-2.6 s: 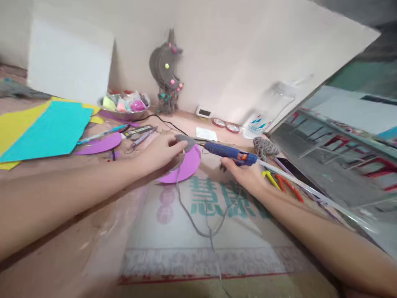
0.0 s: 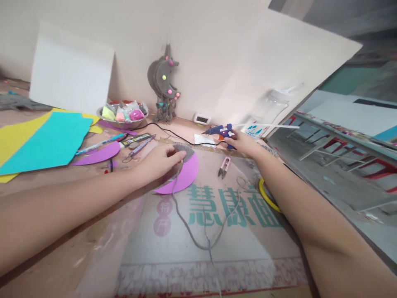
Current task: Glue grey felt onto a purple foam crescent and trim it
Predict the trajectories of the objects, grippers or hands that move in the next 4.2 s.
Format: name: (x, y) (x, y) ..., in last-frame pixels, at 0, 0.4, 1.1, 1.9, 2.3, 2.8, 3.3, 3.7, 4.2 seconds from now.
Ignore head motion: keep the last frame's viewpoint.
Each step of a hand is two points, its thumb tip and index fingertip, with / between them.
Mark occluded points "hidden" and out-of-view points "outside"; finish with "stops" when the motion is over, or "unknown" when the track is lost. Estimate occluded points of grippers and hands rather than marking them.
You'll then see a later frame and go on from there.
purple foam crescent with grey tip: (187, 173) (187, 171) (186, 166) (187, 172) (187, 173) (188, 176) (188, 181) stops
grey yarn strand: (184, 222) (184, 222) (177, 203) (208, 157) (197, 165) (197, 171) (200, 168) stops
left hand: (188, 153)/(179, 164) (186, 151)/(177, 163) (182, 144)/(176, 157) (185, 151)/(178, 162) (185, 152)/(178, 163) (188, 155)/(178, 167) (190, 161)/(181, 170) stops
right hand: (224, 139)/(228, 132) (230, 139)/(230, 135) (188, 193)/(188, 187) (223, 156)/(216, 151) (209, 164)/(207, 152) (203, 168)/(201, 169) (206, 163)/(205, 165) stops

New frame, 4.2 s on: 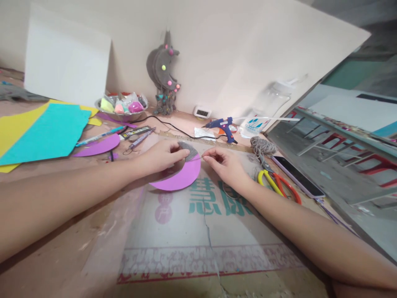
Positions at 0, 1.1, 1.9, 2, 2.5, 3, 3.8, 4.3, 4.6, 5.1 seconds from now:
right hand: (204, 157)/(202, 157) (206, 156)/(203, 158) (205, 156)/(203, 157) (205, 156)/(203, 157) (205, 156)/(203, 157) (205, 155)/(203, 157) (206, 155)/(203, 157) (207, 154)/(209, 163) (202, 160)/(204, 169) (200, 163)/(202, 171)

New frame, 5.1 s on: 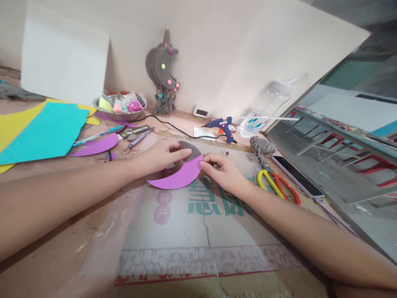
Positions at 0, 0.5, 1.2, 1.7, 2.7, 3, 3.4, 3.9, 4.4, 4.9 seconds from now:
purple foam crescent with grey tip: (189, 172) (188, 176) (187, 177) (186, 179) (185, 183) stops
grey yarn strand: (202, 157) (202, 157) (201, 159) (198, 163) stops
left hand: (193, 153)/(184, 162) (188, 158)/(188, 162) (191, 158)/(187, 164) (193, 161)/(186, 167) (192, 160)/(192, 164) (194, 157)/(188, 163) (191, 155)/(187, 163) stops
right hand: (200, 163)/(201, 171) (199, 163)/(200, 170) (201, 161)/(199, 151) (197, 167)/(199, 173) stops

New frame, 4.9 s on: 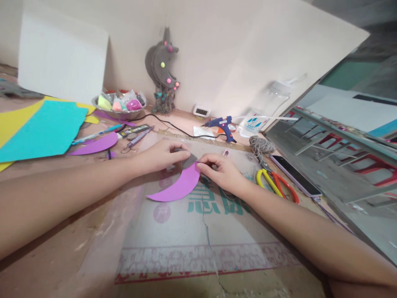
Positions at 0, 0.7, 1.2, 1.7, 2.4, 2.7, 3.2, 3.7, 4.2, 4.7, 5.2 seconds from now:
grey yarn strand: (197, 162) (197, 162) (198, 162) (197, 162) (197, 162) (197, 162) (198, 161) (201, 158) (206, 161) (206, 161) (214, 158)
pink thread snips: (226, 153) (226, 153) (226, 153) (226, 153) (226, 153) (226, 153) (226, 153) (226, 153) (223, 155) (222, 156) (221, 138)
right hand: (197, 165)/(197, 171) (196, 166)/(197, 171) (196, 165)/(197, 171) (196, 165)/(197, 171) (196, 165)/(196, 171) (196, 166)/(196, 172) (197, 164)/(197, 170) (200, 160)/(201, 166) (209, 156)/(202, 151) (227, 158)/(224, 157) (221, 139)/(217, 145)

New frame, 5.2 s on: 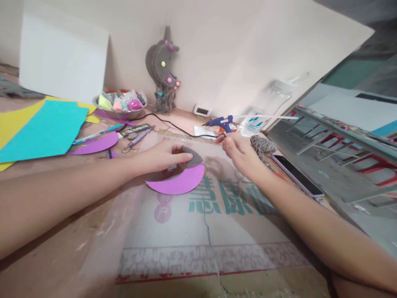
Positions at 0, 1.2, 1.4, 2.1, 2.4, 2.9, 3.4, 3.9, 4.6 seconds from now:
blue hot glue gun: (223, 123) (223, 123) (223, 123) (223, 123) (223, 123) (223, 123) (223, 123) (228, 117) (219, 125)
grey yarn strand: (215, 158) (204, 162) (203, 162) (202, 165) (203, 163) (218, 160) stops
pink thread snips: (222, 138) (218, 155) (219, 155) (217, 160) (217, 160) (249, 132) (238, 120) (237, 122) hidden
right hand: (223, 139)/(218, 145) (204, 160)/(202, 161) (205, 158)/(201, 160) (201, 165)/(200, 169) (203, 162)/(199, 167) (233, 131)/(230, 142) (230, 126)/(234, 131) (224, 130)/(228, 129) (223, 135)/(223, 130)

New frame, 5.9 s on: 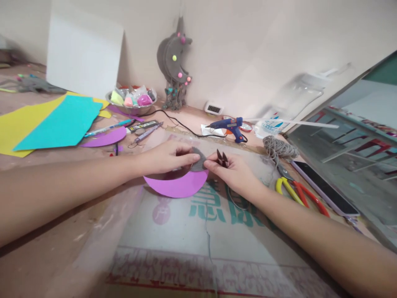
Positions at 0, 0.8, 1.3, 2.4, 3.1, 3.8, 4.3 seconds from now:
grey yarn strand: (205, 167) (208, 169) (207, 169) (232, 204) stops
pink thread snips: (223, 160) (224, 161) (223, 159) (212, 166) stops
right hand: (204, 163)/(205, 169) (206, 163)/(208, 170) (205, 164)/(206, 170) (214, 168)/(209, 164) (211, 169)/(208, 166) stops

